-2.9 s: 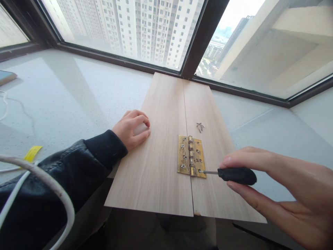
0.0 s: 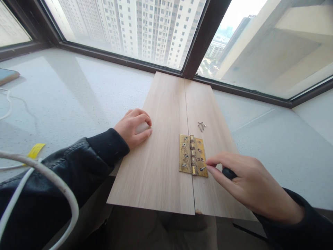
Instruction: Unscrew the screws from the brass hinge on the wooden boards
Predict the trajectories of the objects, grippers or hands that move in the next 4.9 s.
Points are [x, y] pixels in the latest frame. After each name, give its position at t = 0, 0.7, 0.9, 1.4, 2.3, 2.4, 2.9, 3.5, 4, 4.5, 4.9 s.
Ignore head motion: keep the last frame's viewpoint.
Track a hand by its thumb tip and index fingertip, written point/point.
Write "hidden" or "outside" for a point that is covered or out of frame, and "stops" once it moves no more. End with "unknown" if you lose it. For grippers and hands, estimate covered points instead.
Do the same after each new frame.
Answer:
black-handled screwdriver: [228, 173] [224, 172] [227, 174] [226, 177] [217, 122] [223, 122] [213, 131] [201, 135] [220, 129] [206, 123] [191, 124]
small metal screw: [203, 168] [202, 170] [203, 171] [203, 169] [200, 123] [202, 124] hidden hidden hidden hidden hidden
right hand: [210, 165]/[207, 169] [204, 167]/[209, 174] [204, 174]/[205, 167] [211, 169]/[205, 172] [203, 122]/[202, 123] [206, 121]/[205, 124] [203, 131]/[195, 131] [184, 136]/[191, 142] [206, 110]/[207, 123] [210, 99]/[204, 113] [194, 110]/[194, 113]

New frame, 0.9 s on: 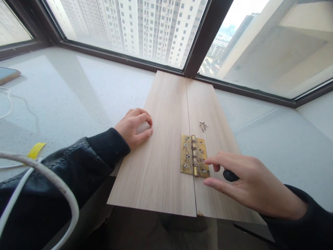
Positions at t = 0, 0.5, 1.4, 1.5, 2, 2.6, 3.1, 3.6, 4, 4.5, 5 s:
black-handled screwdriver: [230, 175] [229, 179] [219, 122] [226, 122] [215, 131] [203, 136] [223, 129] [209, 123] [194, 124] [199, 120] [195, 124]
small metal screw: [205, 172] [205, 170] [202, 123] [204, 124] hidden hidden hidden hidden hidden hidden hidden
right hand: [206, 175]/[207, 168] [213, 170]/[207, 173] [205, 122]/[204, 122] [208, 121]/[207, 124] [205, 131]/[196, 131] [186, 137]/[193, 142] [209, 109]/[209, 123] [214, 99]/[207, 113] [196, 110]/[197, 113] [210, 101]/[198, 113] [204, 115]/[194, 110]

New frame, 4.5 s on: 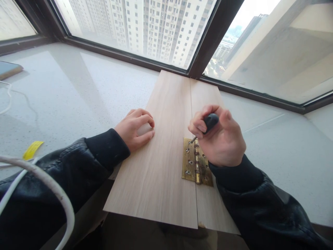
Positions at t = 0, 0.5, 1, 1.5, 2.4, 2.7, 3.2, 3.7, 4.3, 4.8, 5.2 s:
black-handled screwdriver: [206, 126] [201, 130] [204, 132] [210, 128] [211, 136] [207, 134] [207, 132] [237, 120] [201, 138] [199, 143] [202, 139]
right hand: [220, 107]/[205, 118] [211, 121]/[201, 115] [220, 120]/[210, 123] [220, 116]/[207, 123] [222, 108]/[198, 128] [227, 112]/[208, 128] [224, 116]/[204, 128] [215, 118]/[216, 129] [187, 139]/[200, 147] [193, 143]/[191, 145] [188, 140]/[198, 145]

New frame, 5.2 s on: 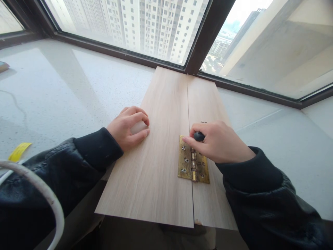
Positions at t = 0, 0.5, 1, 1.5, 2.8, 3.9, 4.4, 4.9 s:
black-handled screwdriver: [198, 136] [204, 134] [202, 131] [201, 134] [224, 118] [211, 132] [196, 133] [211, 137]
small metal screw: [184, 139] [184, 139] [186, 138] [186, 138] [198, 126] hidden hidden hidden
right hand: [184, 137]/[195, 143] [184, 137]/[195, 139] [185, 132]/[192, 137] [186, 133]/[195, 142] [228, 98]/[215, 112] [217, 114]/[216, 131] [206, 119]/[196, 121] [211, 109]/[212, 137]

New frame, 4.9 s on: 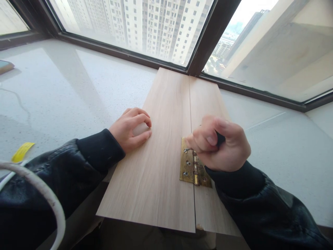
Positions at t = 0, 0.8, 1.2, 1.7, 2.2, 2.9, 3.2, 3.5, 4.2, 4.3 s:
black-handled screwdriver: [215, 141] [202, 135] [202, 129] [201, 136] [198, 137] [199, 135] stops
right hand: [215, 114]/[215, 141] [218, 121]/[204, 117] [213, 106]/[196, 127] [216, 117]/[197, 127] [216, 127]/[203, 128] [218, 121]/[205, 126] [219, 107]/[197, 126] [222, 120]/[205, 128] [214, 126]/[200, 126] [215, 124]/[198, 124]

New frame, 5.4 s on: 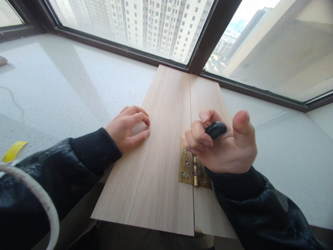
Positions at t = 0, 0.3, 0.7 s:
black-handled screwdriver: [212, 131] [203, 135] [210, 130]
right hand: [234, 103]/[206, 127] [227, 115]/[203, 125] [233, 106]/[207, 122]

